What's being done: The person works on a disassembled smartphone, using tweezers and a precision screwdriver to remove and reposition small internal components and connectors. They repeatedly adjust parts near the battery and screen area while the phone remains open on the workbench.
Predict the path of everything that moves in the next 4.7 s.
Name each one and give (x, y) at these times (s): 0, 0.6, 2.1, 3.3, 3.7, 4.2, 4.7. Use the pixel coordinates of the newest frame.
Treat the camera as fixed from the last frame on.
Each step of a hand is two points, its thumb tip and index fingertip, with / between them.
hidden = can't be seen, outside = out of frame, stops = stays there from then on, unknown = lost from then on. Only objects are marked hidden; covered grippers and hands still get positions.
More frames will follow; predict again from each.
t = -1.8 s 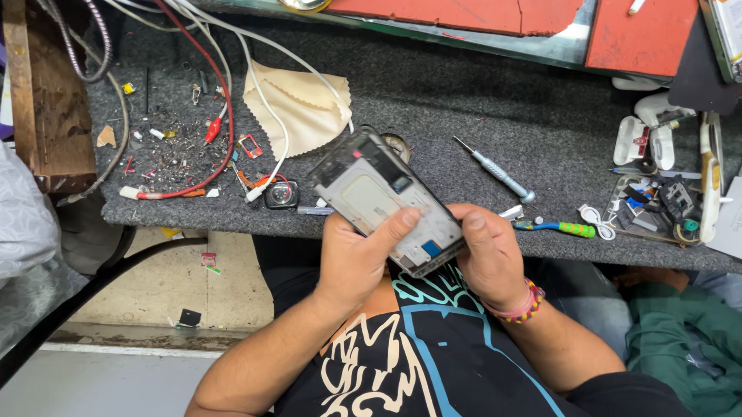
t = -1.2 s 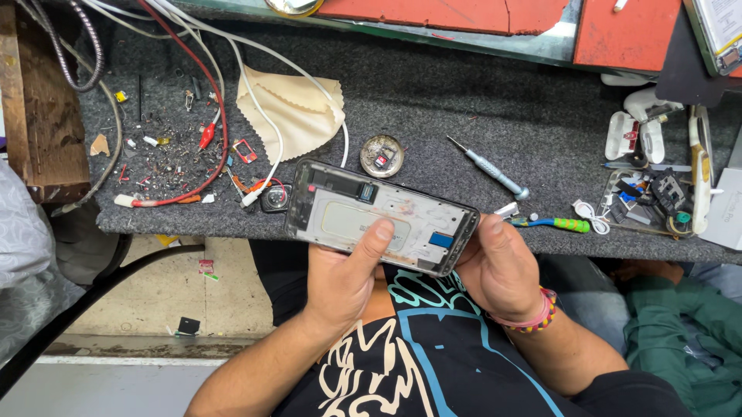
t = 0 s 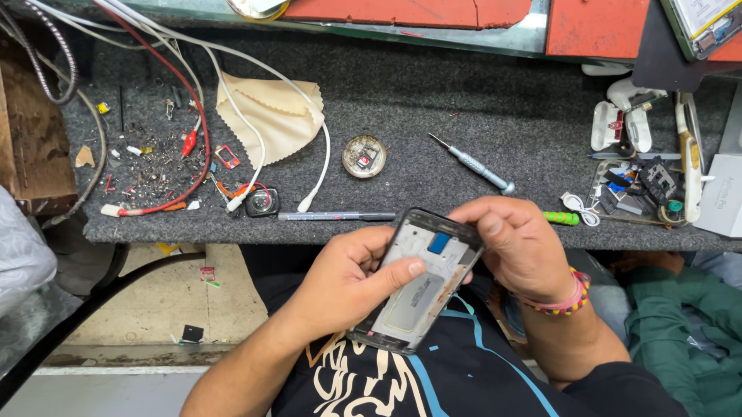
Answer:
disassembled smartphone: (415, 281) (425, 292) (389, 251) (343, 198) (345, 203) stops
left hand: (415, 269)/(428, 253) (425, 277)/(433, 261) (351, 209)/(386, 200) (264, 166)/(356, 152) (263, 171)/(358, 149) (268, 171)/(361, 156) (272, 172)/(366, 158)
right hand: (493, 223)/(456, 230) (497, 213)/(434, 243) (437, 254)/(403, 230) (543, 237)/(545, 230) (630, 204)/(636, 199) (613, 201)/(629, 190) (606, 196)/(628, 207)

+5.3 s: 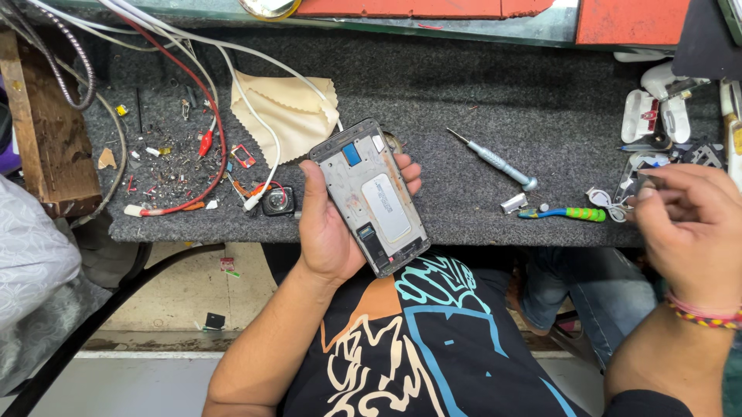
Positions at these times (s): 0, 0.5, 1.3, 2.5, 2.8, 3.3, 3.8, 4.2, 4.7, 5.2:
disassembled smartphone: (370, 197) (372, 196) (374, 200) (379, 209) (378, 209) (382, 216) (382, 219) (389, 218) (383, 209) (370, 203)
flat metal razor blade: (645, 183) (593, 146) (588, 140) (400, 180) (397, 182) (405, 178) (413, 180) (419, 184) (431, 194) (435, 215)
left hand: (296, 164)/(387, 147) (300, 162)/(391, 147) (304, 178)/(390, 143) (399, 227)/(385, 157) (399, 234)/(373, 155) (392, 233)/(379, 157) (394, 233)/(387, 159) (394, 222)/(384, 154) (383, 208)/(404, 167) (372, 206)/(388, 158)
right hand: (651, 189)/(649, 175) (600, 168)/(609, 154) (586, 144)/(603, 141) (407, 186)/(406, 175) (402, 187)/(400, 179) (414, 186)/(413, 172) (422, 191)/(418, 179) (426, 191)/(425, 178) (433, 203)/(440, 191) (442, 222)/(443, 208)

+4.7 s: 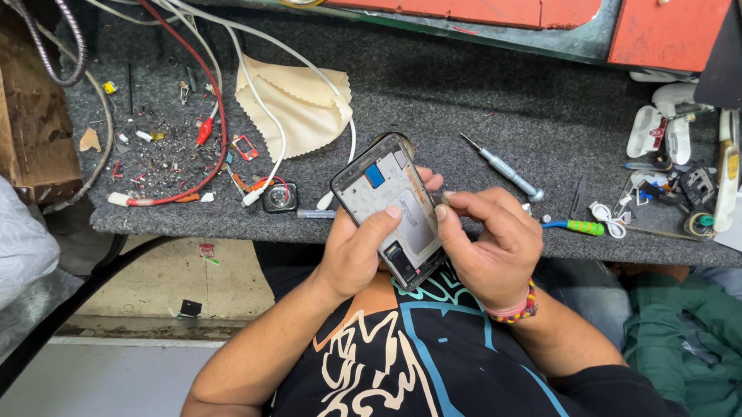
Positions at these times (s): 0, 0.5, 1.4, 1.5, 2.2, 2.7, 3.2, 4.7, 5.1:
disassembled smartphone: (392, 211) (379, 204) (380, 206) (381, 206) (381, 212) (377, 210) (378, 206) (406, 281) (403, 246)
flat metal razor blade: (442, 198) (441, 218) (437, 218) (437, 217) (433, 204) (434, 210) (455, 211) (496, 177) (475, 193)
left hand: (393, 210)/(415, 169) (382, 207)/(399, 158) (390, 210)/(385, 149) (391, 213)/(387, 152) (388, 221)/(389, 158) (386, 213)/(389, 152) (384, 209)/(381, 145) (411, 234)/(430, 203) (418, 244)/(414, 190)
right hand: (443, 207)/(453, 195) (448, 226)/(451, 212) (441, 219)/(446, 211) (439, 218)/(445, 210) (440, 216)/(444, 201) (443, 217)/(440, 207) (460, 219)/(460, 208) (505, 185)/(514, 163) (493, 190)/(505, 170)

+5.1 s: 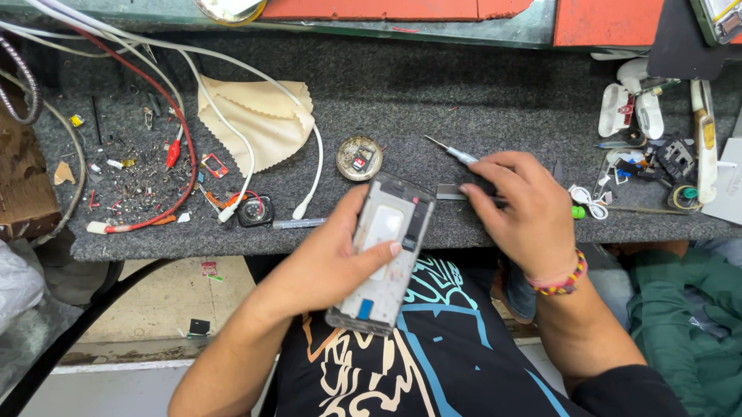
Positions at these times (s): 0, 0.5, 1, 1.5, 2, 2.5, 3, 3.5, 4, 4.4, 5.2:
disassembled smartphone: (381, 253) (365, 175) (420, 148) (420, 152) (405, 152) stops
light blue precision screwdriver: (466, 159) (550, 116) (582, 124) stops
long metal tweezers: hidden hidden hidden hidden hidden (509, 219) (505, 218) (496, 209) (500, 202) (495, 198) (497, 177)
small round metal dish of parts: (359, 159) (336, 99) stops
left hand: (395, 249)/(389, 196) (379, 178)/(379, 114) (424, 185)/(435, 107) (423, 195)/(435, 121) (438, 190)/(456, 146) (437, 191)/(455, 146) (436, 190)/(452, 146) (433, 187)/(451, 148) (434, 187)/(451, 146) (434, 188)/(453, 148) (428, 193)/(451, 153)
right hand: (468, 188)/(476, 167) (547, 132)/(559, 125) (637, 144)/(650, 137) (712, 112)/(725, 100) (712, 170)/(720, 174) (485, 191)/(506, 204) (484, 190)/(501, 206) (476, 185)/(492, 202) (477, 182)/(494, 196) (474, 178)/(492, 190) (471, 158)/(489, 168)

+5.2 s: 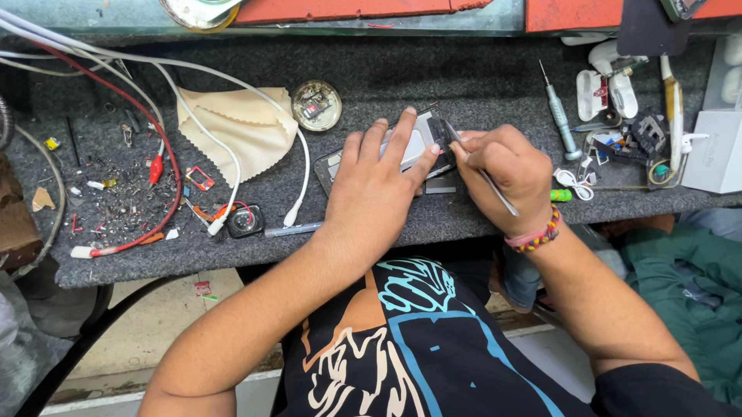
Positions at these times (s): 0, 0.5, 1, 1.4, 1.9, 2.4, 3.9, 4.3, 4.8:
long metal tweezers: (481, 170) (490, 172) (493, 173) (482, 174) (477, 166) (506, 128) (505, 124) (500, 123) (496, 113)
right hand: (454, 153)/(472, 162) (461, 150)/(485, 163) (462, 150)/(486, 162) (454, 151)/(477, 165) (451, 145)/(471, 156) (472, 121)/(498, 121) (468, 118)/(497, 116) (460, 123)/(488, 118) (457, 115)/(482, 110)

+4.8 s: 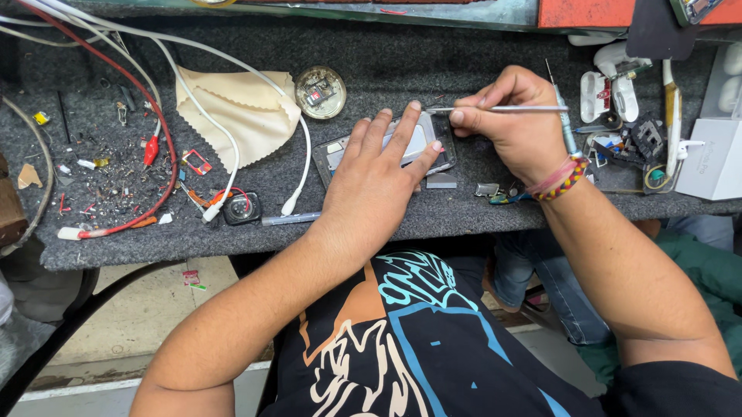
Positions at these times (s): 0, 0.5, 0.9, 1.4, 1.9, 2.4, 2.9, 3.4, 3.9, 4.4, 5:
disassembled smartphone: (385, 154) (384, 155) (386, 153) (392, 154) (388, 155) (393, 158) (402, 171) (411, 174) (385, 230) (378, 250) (367, 243)
long metal tweezers: (501, 109) (494, 88) (498, 86) (516, 88) (519, 93) (540, 181) (490, 182) (531, 188) (564, 218) (508, 137) (508, 137)
left hand: (416, 184)/(436, 145) (416, 184)/(438, 146) (421, 187)/(442, 146) (437, 174)/(435, 135) (431, 114)/(434, 107) (448, 110)/(442, 105) (437, 76)/(430, 74) (283, 188)/(258, 138) (365, 221)/(376, 160) (336, 225)/(388, 190) (320, 221)/(365, 180)
right hand: (463, 109)/(487, 106) (459, 93)/(479, 84) (471, 89)/(487, 83) (481, 88)/(501, 86) (481, 90)/(502, 86) (519, 121)/(517, 106) (469, 138)/(467, 122) (489, 153)/(480, 138) (540, 174)/(507, 174) (504, 154)/(523, 136) (442, 201)/(440, 179)

